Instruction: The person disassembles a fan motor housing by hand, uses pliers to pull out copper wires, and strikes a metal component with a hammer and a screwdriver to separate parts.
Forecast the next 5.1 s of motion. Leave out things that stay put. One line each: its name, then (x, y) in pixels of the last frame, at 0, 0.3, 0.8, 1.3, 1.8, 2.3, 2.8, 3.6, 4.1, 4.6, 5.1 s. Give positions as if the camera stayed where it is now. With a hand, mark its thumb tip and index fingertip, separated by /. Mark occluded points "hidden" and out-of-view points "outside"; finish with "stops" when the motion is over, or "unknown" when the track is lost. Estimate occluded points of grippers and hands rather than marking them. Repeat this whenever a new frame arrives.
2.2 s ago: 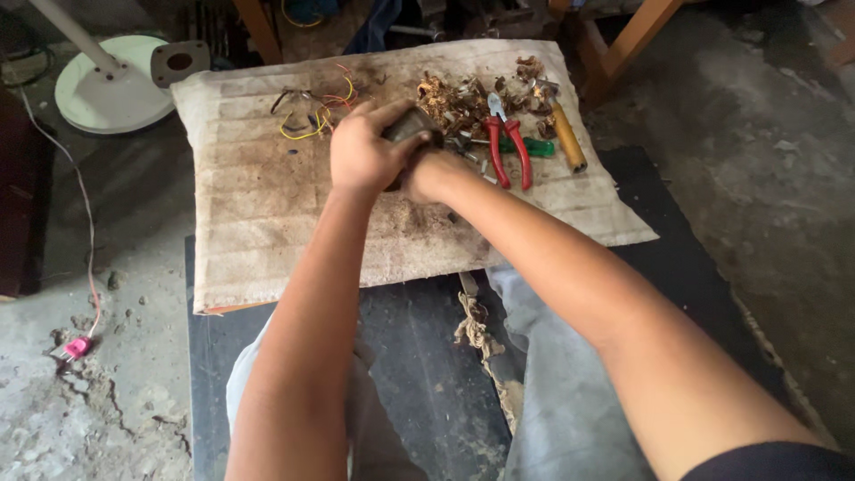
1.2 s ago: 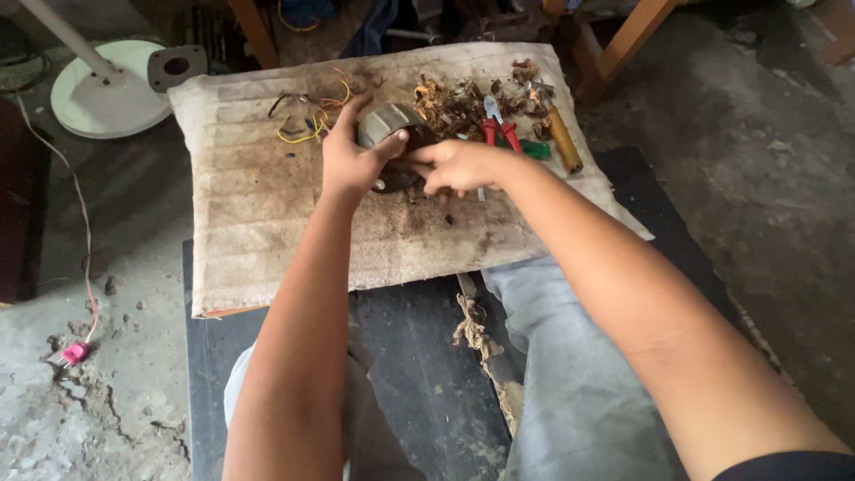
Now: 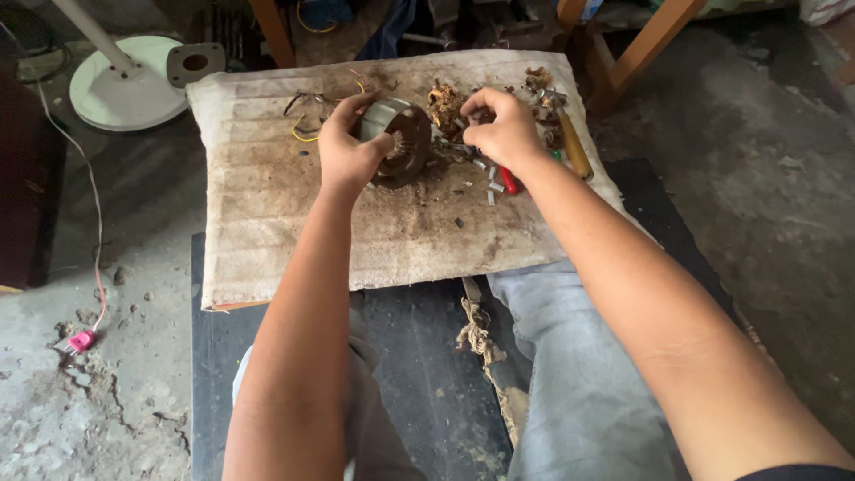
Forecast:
round metal motor housing with stator: (393, 140) (403, 139) stops
left hand: (385, 139)/(374, 97) (412, 129)/(392, 93) (413, 129)/(391, 91) (412, 130)/(391, 92) (426, 138)/(403, 99) (417, 132)/(396, 95) (421, 139)/(401, 100) (418, 139)/(399, 101) stops
right hand: (465, 133)/(464, 111) (420, 149)/(427, 143) (438, 171)/(419, 160) (439, 175)/(409, 150) (432, 174)/(420, 171) (434, 182)/(404, 164) (411, 177)/(399, 164) (430, 195)/(404, 174) (431, 187)/(418, 179) (433, 190)/(432, 190) (435, 188)/(416, 170)

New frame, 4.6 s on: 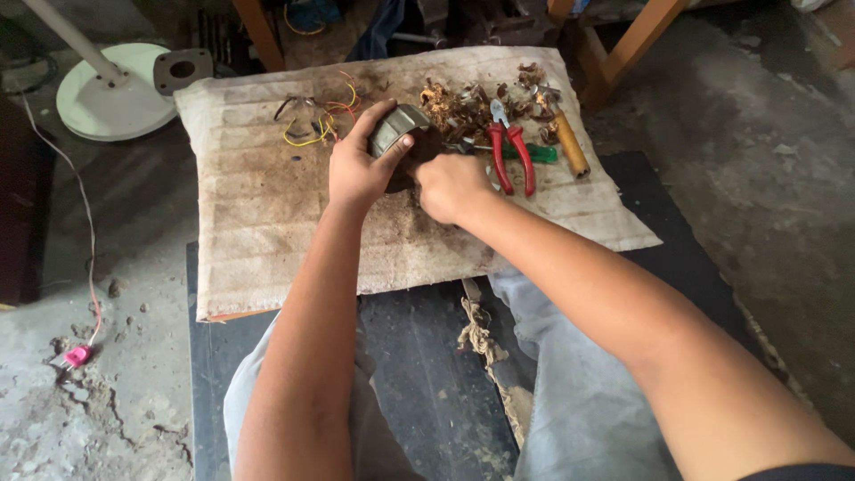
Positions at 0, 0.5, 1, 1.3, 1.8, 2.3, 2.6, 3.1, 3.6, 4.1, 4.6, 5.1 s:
left hand: (414, 141)/(390, 101) (410, 140)/(388, 103) (410, 140)/(388, 102) (410, 138)/(388, 101) (414, 137)/(391, 98) (410, 135)/(388, 99) (414, 137)/(392, 99) (407, 140)/(389, 97) (406, 141)/(391, 91) (415, 150)/(398, 97) (394, 161)/(381, 91) (390, 166)/(383, 96)
right hand: (431, 191)/(430, 191) (433, 189)/(412, 173) (405, 180)/(397, 171) (392, 172)/(389, 172) (393, 169)/(390, 162) (401, 176)/(400, 175) (414, 179)/(402, 171) (424, 177)/(399, 162) (419, 171)/(405, 159) (433, 168)/(418, 161) (423, 168)/(406, 146) (418, 169)/(402, 154)

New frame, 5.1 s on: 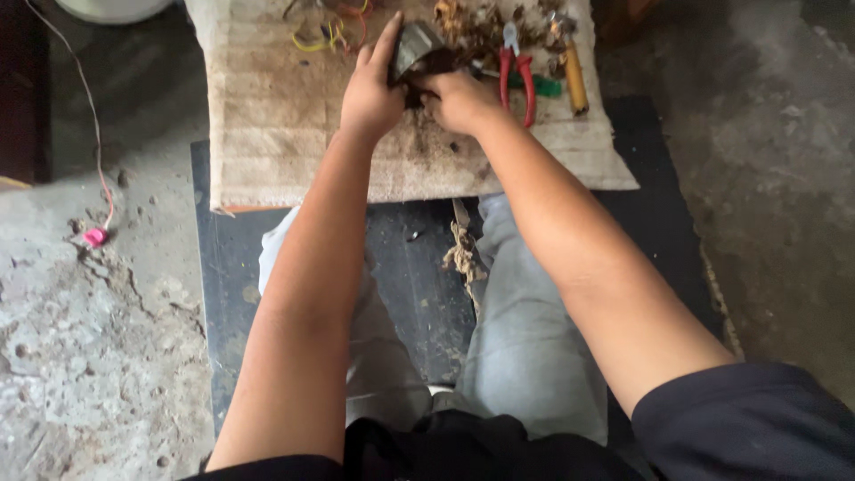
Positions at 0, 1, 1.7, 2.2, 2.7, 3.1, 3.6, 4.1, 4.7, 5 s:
left hand: (396, 92)/(395, 15) (400, 73)/(401, 20) (407, 76)/(414, 14) (413, 77)/(417, 14) (405, 75)/(408, 13) (414, 76)/(414, 15) (413, 81)/(412, 21) (409, 80)/(421, 22) (409, 72)/(408, 18) (413, 85)/(419, 30)
right hand: (424, 99)/(409, 81) (438, 108)/(418, 82) (425, 111)/(408, 89) (426, 112)/(412, 94) (427, 118)/(415, 108) (423, 106)/(408, 94) (430, 111)/(412, 95) (434, 118)/(426, 101) (424, 118)/(408, 92) (431, 122)/(414, 99)

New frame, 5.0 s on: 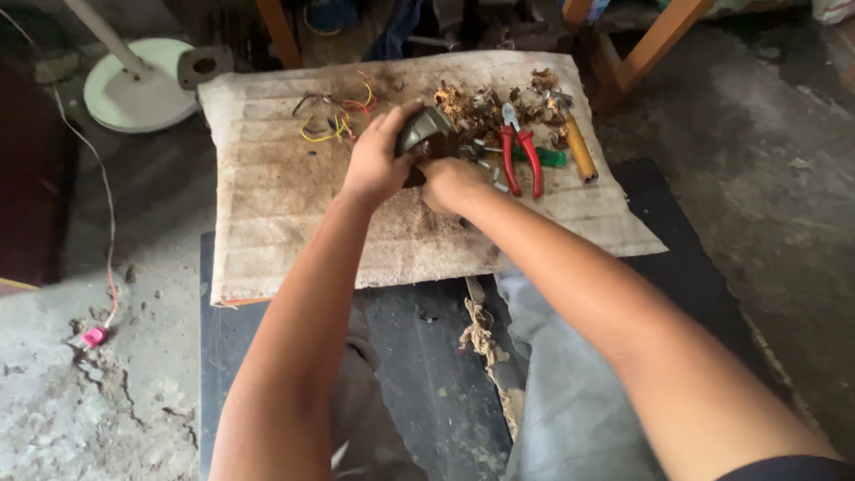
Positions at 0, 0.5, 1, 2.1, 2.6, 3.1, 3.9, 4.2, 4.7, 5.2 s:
round metal motor housing with stator: (423, 144) (422, 143) (426, 144) (396, 147) (394, 145) (390, 137) (384, 134) (377, 130) (419, 151) (410, 164)
left hand: (415, 155)/(417, 105) (411, 154)/(413, 104) (415, 156)/(419, 104) (394, 158)/(358, 111) (387, 163)/(349, 135) (383, 149)/(356, 119) (374, 143)/(350, 118) (362, 135)/(343, 115) (389, 165)/(395, 129) (373, 189)/(392, 132)
right hand: (434, 189)/(415, 169) (430, 185)/(413, 165) (430, 183)/(416, 170) (457, 162)/(426, 145) (462, 151)/(443, 129) (465, 135)/(461, 135) (460, 159)/(459, 151) (459, 160)/(457, 151) (464, 174)/(460, 146) (453, 168)/(442, 143)

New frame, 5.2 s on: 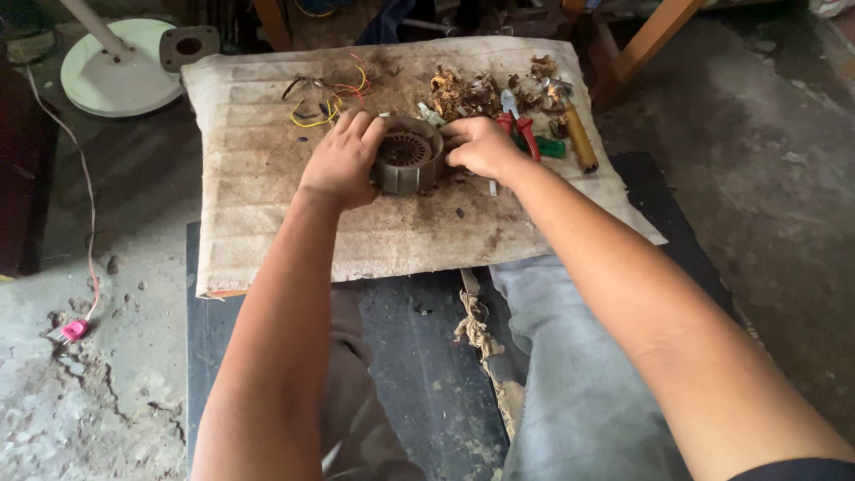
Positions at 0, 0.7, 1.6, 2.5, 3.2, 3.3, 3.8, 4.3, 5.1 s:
round metal motor housing with stator: (406, 155) (402, 156) (391, 142) stops
wooden-handled hammer: (576, 130) (569, 124) (517, 52) (418, 86) (435, 141) (442, 158) (469, 146) (465, 148) (458, 137)
left hand: (368, 181)/(387, 122) (388, 202)/(356, 101) (393, 180)/(328, 95) (396, 181)/(332, 95) (396, 181)/(329, 98) (395, 180)/(330, 96) (394, 180)/(330, 97) (396, 182)/(334, 99) (396, 182)/(335, 102)
right hand: (449, 161)/(438, 135) (509, 147)/(514, 118) (501, 80)/(504, 83) (422, 122)/(432, 126) (421, 155)/(428, 157) (427, 171)/(436, 168) (449, 164)/(458, 148) (453, 166)/(446, 153) (448, 151)/(446, 141)

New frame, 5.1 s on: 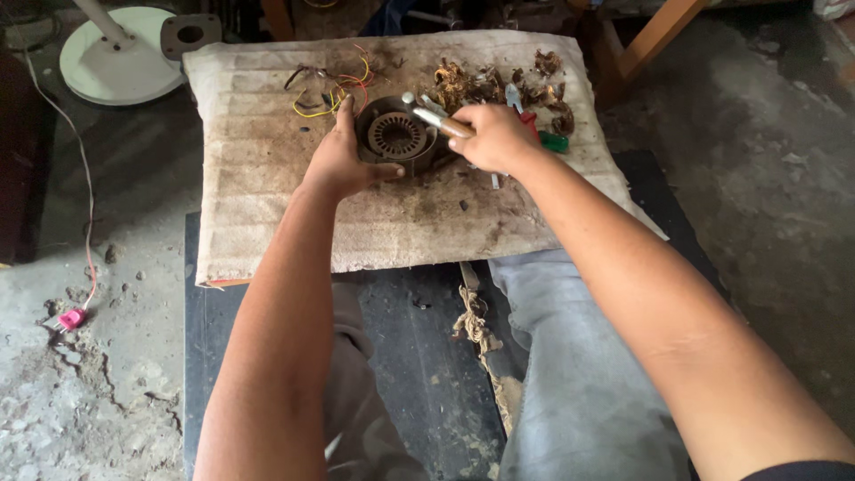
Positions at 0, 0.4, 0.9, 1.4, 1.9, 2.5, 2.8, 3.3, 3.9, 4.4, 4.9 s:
wooden-handled hammer: (466, 134) (462, 136) (454, 134) (456, 115) (450, 107) (450, 143) (447, 74) (445, 80) (453, 90) (482, 88) (490, 67)
left hand: (400, 178)/(341, 95) (402, 177)/(342, 93) (400, 179)/(340, 97) (399, 177)/(342, 96) (402, 181)/(347, 114) stops
right hand: (454, 148)/(452, 138) (451, 152)/(451, 131) (444, 133)/(445, 140) (442, 118)/(443, 122) (444, 115)/(440, 121) (440, 167)/(447, 134) (449, 105)/(447, 59) (440, 128)/(450, 116) (458, 154)/(467, 131) (490, 136)/(495, 120) (500, 115)/(504, 103)

